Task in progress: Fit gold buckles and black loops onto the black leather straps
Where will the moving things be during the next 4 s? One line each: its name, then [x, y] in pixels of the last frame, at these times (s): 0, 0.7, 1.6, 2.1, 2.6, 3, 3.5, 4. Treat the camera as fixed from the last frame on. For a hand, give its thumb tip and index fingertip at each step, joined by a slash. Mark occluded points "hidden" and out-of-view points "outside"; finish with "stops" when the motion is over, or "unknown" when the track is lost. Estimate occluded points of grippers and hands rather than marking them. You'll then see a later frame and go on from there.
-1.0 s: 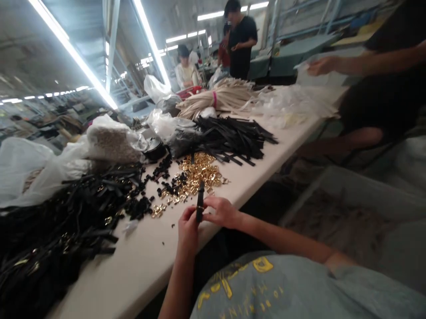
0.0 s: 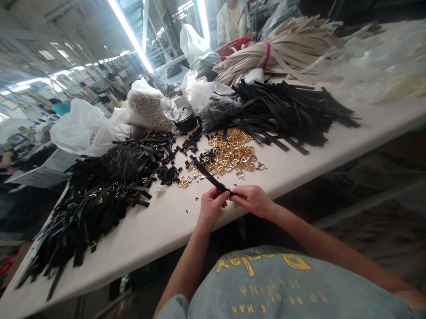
black leather strap: [212, 179] [228, 165] [229, 168] [229, 167] [228, 167] [226, 167] [218, 164] [216, 166]
small black loop: hidden hidden hidden hidden hidden [202, 171] [215, 180] [221, 180]
left hand: [229, 192]/[228, 193] [202, 167]/[204, 166] [208, 162]/[209, 162] [203, 166]/[207, 163] [202, 167]/[199, 165] [203, 172]/[202, 167] [215, 179]/[212, 176] [219, 180]/[218, 178]
right hand: [230, 197]/[229, 200] [237, 182]/[237, 187] [236, 184]/[236, 189] [237, 184]/[237, 190] [234, 184]/[235, 189] [232, 185]/[234, 189] [225, 182]/[224, 186] [225, 184]/[225, 188]

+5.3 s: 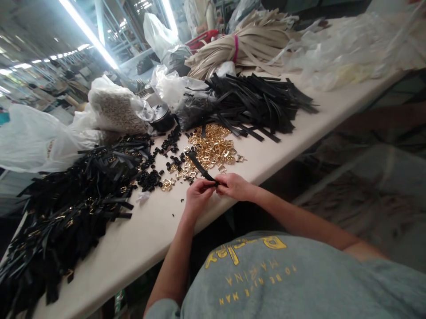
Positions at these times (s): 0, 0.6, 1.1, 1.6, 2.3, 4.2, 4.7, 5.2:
black leather strap: [202, 169] [205, 167] [202, 172] [204, 173] [199, 178] hidden hidden hidden
black leather strap: hidden hidden hidden hidden hidden hidden [249, 133] [220, 142]
left hand: [214, 187]/[213, 184] [210, 182]/[207, 179] [217, 186]/[214, 178] [211, 180]/[208, 177] [210, 181]/[209, 180] unknown
right hand: [219, 187]/[219, 190] [215, 182]/[215, 186] [218, 186]/[220, 192] [218, 186]/[222, 192] [217, 188]/[224, 193] [248, 145]/[246, 145] [256, 143]/[260, 142] [245, 158]/[247, 161]

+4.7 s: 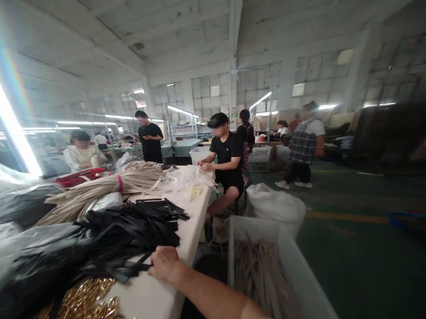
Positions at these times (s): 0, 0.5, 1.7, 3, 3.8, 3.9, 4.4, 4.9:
black leather strap: [138, 267] outside outside outside outside outside outside outside
right hand: [149, 276]/[153, 271] outside outside outside outside outside outside outside

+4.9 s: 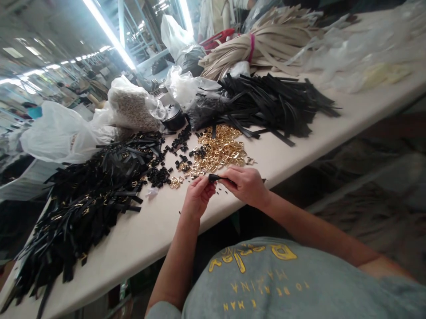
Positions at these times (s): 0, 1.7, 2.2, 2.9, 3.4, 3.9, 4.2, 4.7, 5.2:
black leather strap: [225, 180] hidden hidden [226, 199] [225, 196] [222, 196] [228, 189] [235, 176] [235, 176]

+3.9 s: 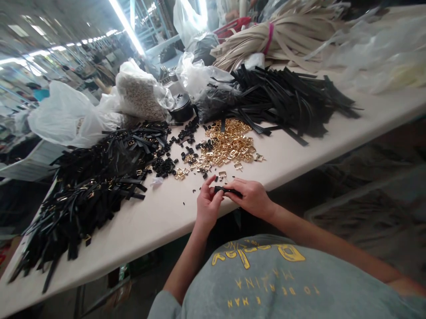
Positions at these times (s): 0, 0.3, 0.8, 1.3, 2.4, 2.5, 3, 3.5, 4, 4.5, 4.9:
black leather strap: [229, 191] [235, 184] [242, 172] [243, 172] [246, 171] [245, 170] [249, 172] [250, 172] [250, 175] [248, 173] [248, 173]
gold buckle: [222, 175] [222, 175] [222, 175] hidden [232, 173] [232, 172] [234, 175] stops
left hand: [222, 191]/[215, 177] [213, 189]/[212, 182] [218, 177]/[219, 174] [223, 177]/[224, 175] [233, 173]/[231, 173] [233, 173]/[232, 173] [234, 170]/[229, 172] [242, 175]/[238, 177] stops
right hand: [227, 192]/[225, 190] [233, 185]/[232, 186] [239, 173]/[237, 173] [240, 173]/[238, 173] [236, 173]/[237, 179] [237, 173]/[238, 180] [236, 177]/[236, 173] [239, 179]/[243, 180] [238, 177]/[245, 184] stops

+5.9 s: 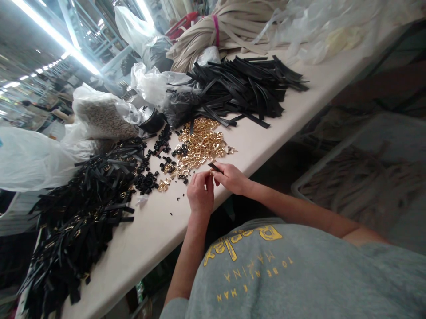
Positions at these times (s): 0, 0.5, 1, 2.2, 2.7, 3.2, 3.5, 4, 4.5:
black leather strap: [216, 168] [214, 170] [218, 171] [219, 163] [222, 162] [221, 161] [220, 167] [221, 169] [222, 172]
left hand: [210, 177]/[212, 174] [209, 175]/[209, 173] [206, 175]/[205, 174] [209, 171]/[214, 179] [207, 171]/[209, 178] [209, 174]/[211, 179] [209, 174]/[212, 181] [210, 174]/[213, 181] [210, 177]/[214, 186]
right hand: [213, 173]/[215, 179] [215, 177]/[213, 179] [211, 174]/[214, 181] [213, 168]/[216, 174] [216, 164]/[219, 168] [212, 170]/[212, 171] [212, 171]/[215, 175] [216, 170]/[217, 176] [215, 174]/[219, 180]

